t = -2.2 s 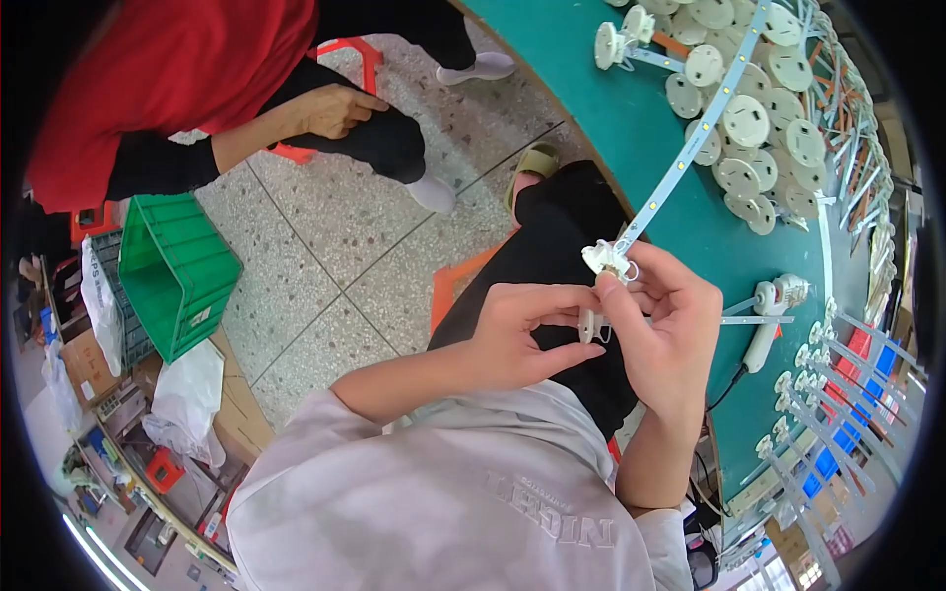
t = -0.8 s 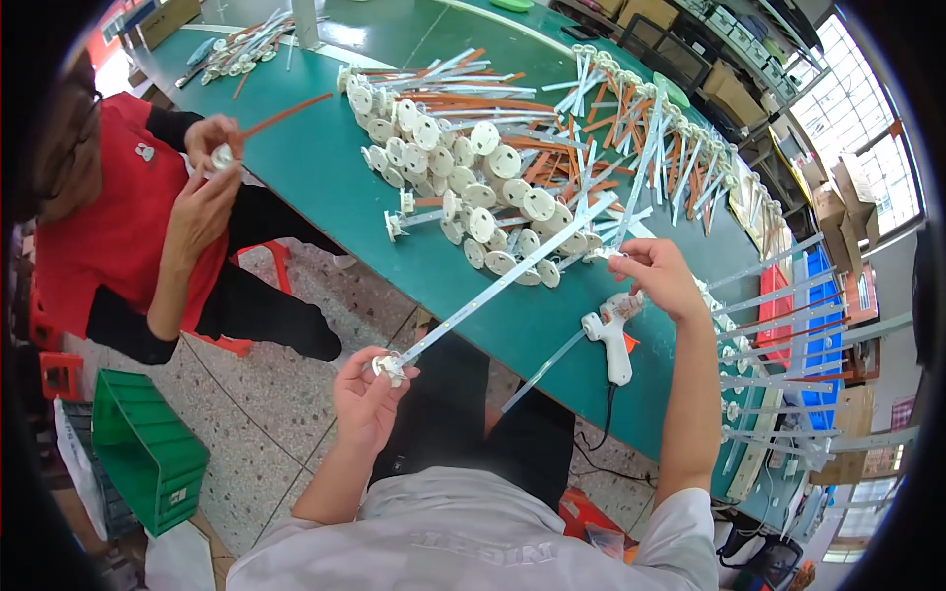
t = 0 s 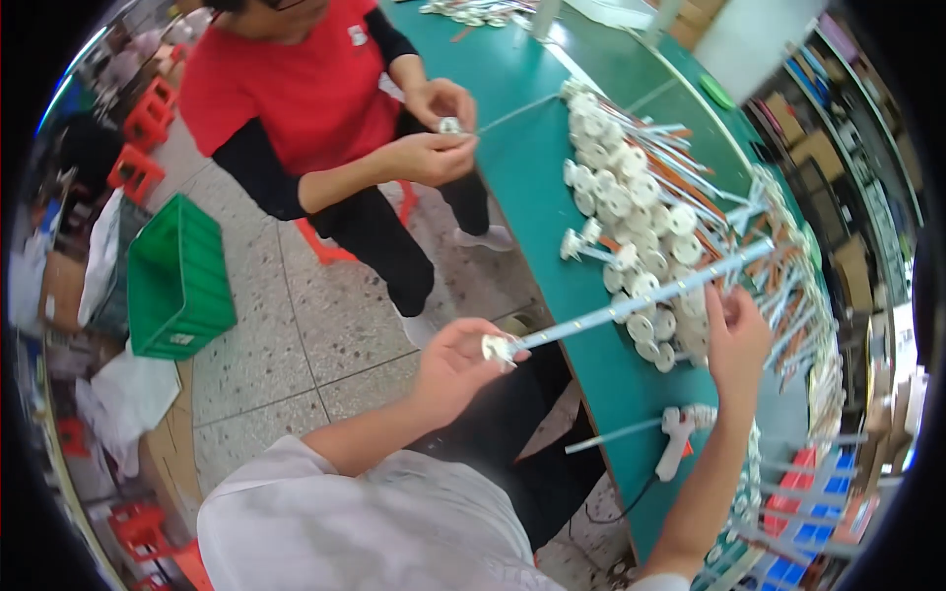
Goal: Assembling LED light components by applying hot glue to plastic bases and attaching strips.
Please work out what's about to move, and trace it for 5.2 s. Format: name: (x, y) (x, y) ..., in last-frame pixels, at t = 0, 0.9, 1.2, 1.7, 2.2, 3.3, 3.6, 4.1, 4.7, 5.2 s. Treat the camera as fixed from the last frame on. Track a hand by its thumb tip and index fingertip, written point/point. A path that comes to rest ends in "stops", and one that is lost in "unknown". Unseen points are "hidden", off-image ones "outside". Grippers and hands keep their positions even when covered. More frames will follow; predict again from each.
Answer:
white hot glue gun: (678, 434) (678, 434) (678, 434) (692, 419) (642, 475) (608, 494) (623, 514) (617, 492) (606, 498) (602, 495)
LED strip with round white base: (628, 307) (649, 323) (658, 342) (647, 321) (683, 349) (674, 413) (681, 363) (675, 405) (671, 439) (657, 426)
left hand: (505, 366)/(501, 332) (540, 370)/(546, 340) (544, 378)/(549, 345) (529, 371)/(530, 336) (562, 395)/(567, 356) (574, 423)/(578, 408) (561, 397)/(567, 373) (559, 417)/(577, 377) (564, 443)/(591, 404) (559, 442)/(584, 404)
right hand: (719, 298)/(726, 310) (700, 478)/(702, 479) (672, 464)/(696, 453) (689, 449)/(704, 427) (612, 490)/(616, 481) (576, 494)/(580, 483) (591, 526)/(593, 506) (587, 509)/(589, 489) (581, 511)/(583, 488) (576, 506)/(582, 488)

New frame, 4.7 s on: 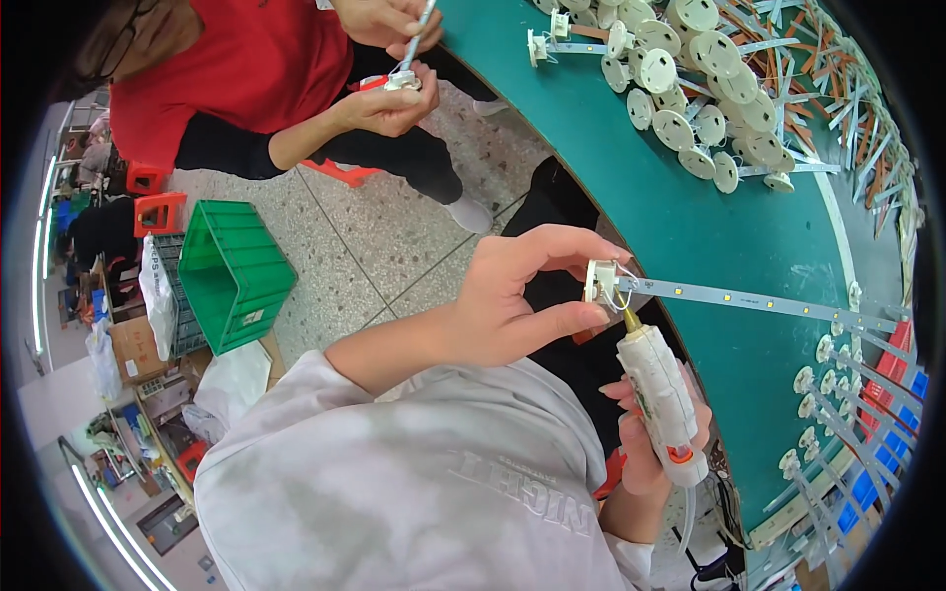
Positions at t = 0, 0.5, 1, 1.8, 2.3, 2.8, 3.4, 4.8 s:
white hot glue gun: (659, 396) (654, 390) (656, 386) (659, 382) (652, 380) (649, 379) (647, 378) (628, 368)
LED strip with round white base: (746, 300) (725, 279) (727, 273) (744, 268) (778, 262) (797, 271) (787, 292) (767, 281)
left hand: (589, 315)/(612, 251) (586, 313)/(604, 252) (587, 312)/(605, 252) (592, 307)/(605, 241) (583, 275)/(604, 232) (569, 235)/(616, 242) (562, 229)/(615, 248) (569, 230)/(610, 229)
right hand: (625, 416)/(631, 378) (622, 406)/(629, 378) (621, 406)/(631, 376) (624, 401)/(634, 374) (617, 402)/(629, 371) (616, 400)/(628, 369) (612, 402)/(623, 374) (608, 390)/(614, 363)

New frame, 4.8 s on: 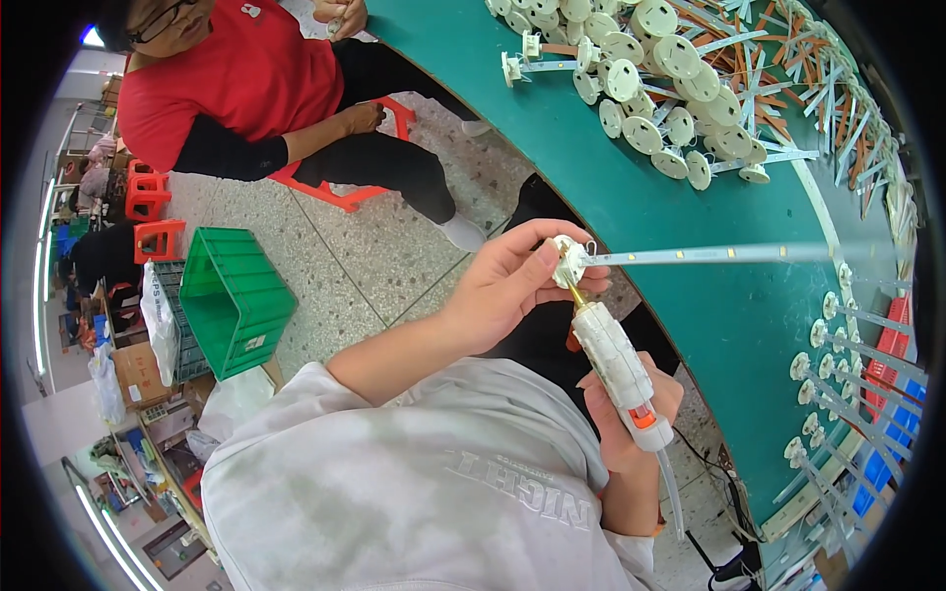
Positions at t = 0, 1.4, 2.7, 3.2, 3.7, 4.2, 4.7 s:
white hot glue gun: (616, 366) (739, 247) stops
LED strip with round white base: (717, 256) (854, 404) (841, 489) (851, 505) stops
LED strip with round white base: hidden hidden hidden (725, 86) (719, 50) (751, 179) (730, 238)
left hand: (548, 237)/(588, 234) (628, 319)/(649, 273) (679, 236)/(650, 236) (686, 242)/(651, 240) (690, 219)/(657, 226) (655, 293)/(692, 267) (638, 352)/(676, 321)
right hand: (598, 389)/(602, 362) (713, 389)/(739, 358) (811, 446)/(804, 455) (784, 459)/(777, 468) (691, 62)/(708, 46) (666, 308)/(684, 303) (654, 367)/(672, 373)

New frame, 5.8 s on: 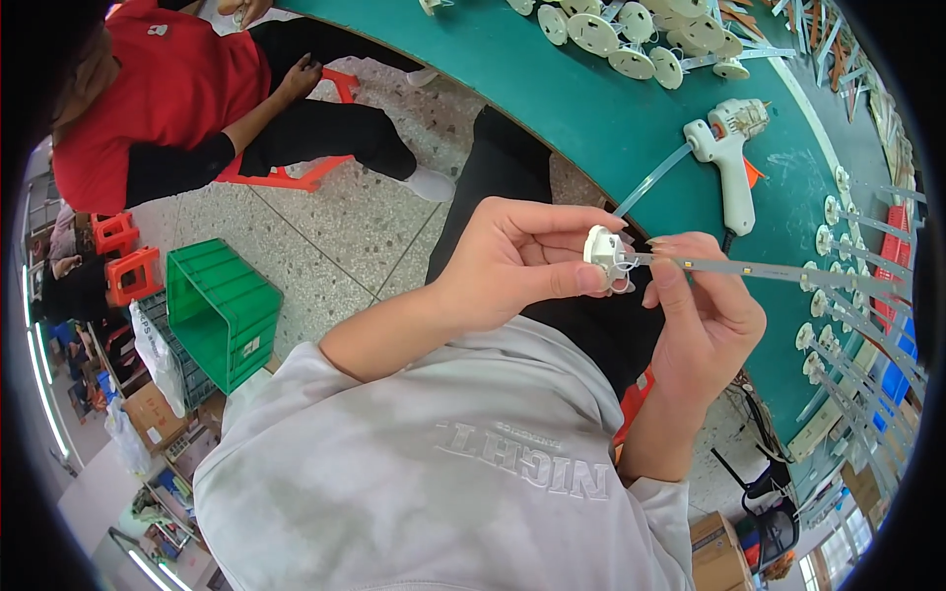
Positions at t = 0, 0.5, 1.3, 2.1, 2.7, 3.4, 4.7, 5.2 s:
white hot glue gun: (729, 152) (732, 149) (729, 145) (719, 325) (672, 315) (666, 319) (666, 327) (667, 328)
LED strip with round white base: (746, 269) (721, 129) (724, 121) (711, 143) (696, 168) (686, 175) (685, 193) (680, 191)
left hand: (599, 279)/(623, 217) (539, 187)/(569, 151) (536, 170)/(563, 139) (553, 205)/(566, 145) (551, 232)/(559, 153) (554, 245)/(563, 163) (558, 247)/(561, 163) (549, 239)/(561, 165)
right hand: (657, 260)/(669, 245) (749, 189)/(767, 164) (736, 186)/(766, 139) (680, 357)/(682, 317) (615, 363)/(639, 305) (622, 343)/(628, 319) (616, 358)/(636, 323) (613, 360)/(634, 332)

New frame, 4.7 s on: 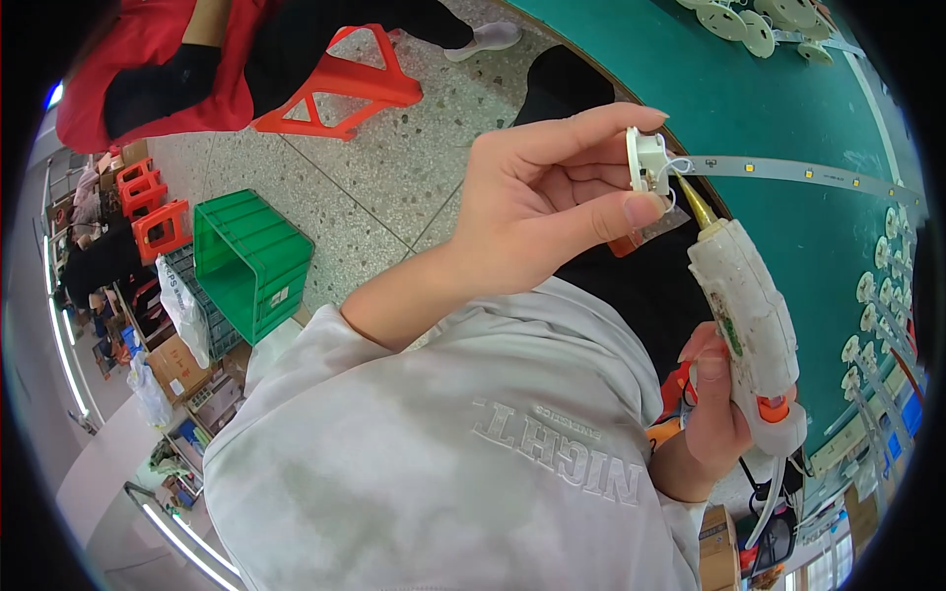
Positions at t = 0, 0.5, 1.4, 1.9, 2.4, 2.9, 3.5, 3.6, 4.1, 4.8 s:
white hot glue gun: (743, 318) (745, 319) (735, 317) (736, 320) (736, 320) (734, 323) (737, 326) (738, 326) (725, 320) (715, 325)
LED strip with round white base: (783, 171) (778, 169) (769, 151) (766, 161) (759, 145) (757, 141) (770, 170) (772, 170) (779, 187) (773, 165)
left hand: (651, 210)/(658, 110) (640, 198)/(656, 114) (601, 138)/(656, 135) (575, 112)/(662, 175) (568, 104)/(656, 180) (547, 103)/(660, 147) (553, 115)/(660, 147) (551, 113)/(658, 142) (569, 112)/(659, 146) (586, 130)/(640, 134)
right hand: (695, 348)/(714, 309) (689, 350)/(711, 319) (677, 354)/(708, 310) stops

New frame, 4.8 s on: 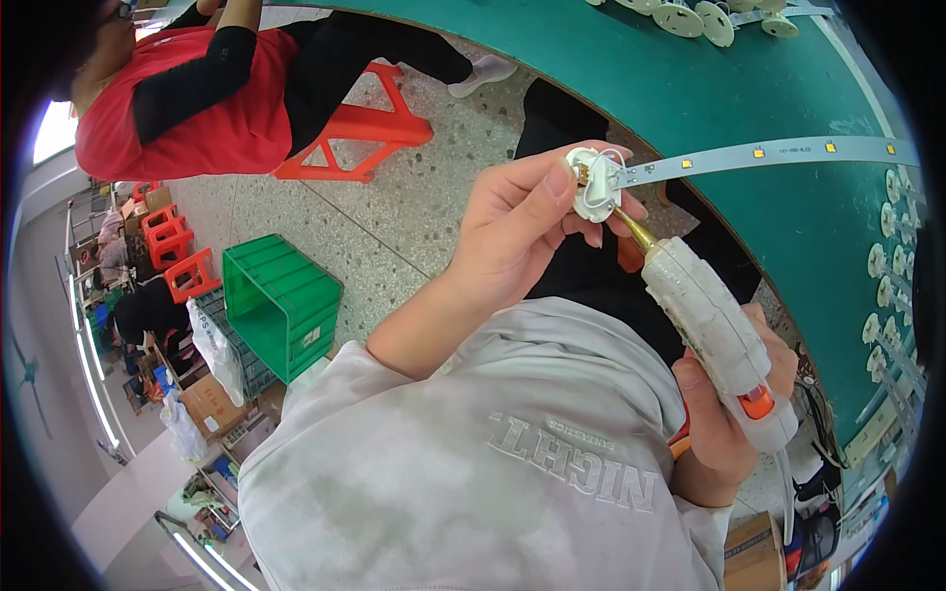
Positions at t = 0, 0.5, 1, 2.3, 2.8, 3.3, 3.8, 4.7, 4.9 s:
white hot glue gun: (709, 325) (723, 321) (716, 313) (735, 320) (801, 269) (792, 109) (795, 128) stops
LED strip with round white base: (746, 155) (765, 171) (713, 88) (746, 96) (725, 26) (824, 47) (828, 362) (911, 395) (914, 387)
left hand: (557, 158)/(618, 151) (578, 184)/(619, 132) (547, 151)/(605, 114) (565, 140)/(637, 122) (545, 123)/(596, 83) (633, 134)/(647, 74) (694, 234)/(724, 158) (686, 121)/(697, 84) (684, 120)/(698, 81)
right hand: (680, 366)/(719, 323) (685, 356)/(717, 316) (680, 352)/(698, 324) (691, 370)/(712, 321) (768, 279)/(785, 285) (770, 144)/(806, 133) (766, 287)/(813, 253) (889, 313)/(891, 320) (884, 309)/(888, 317)

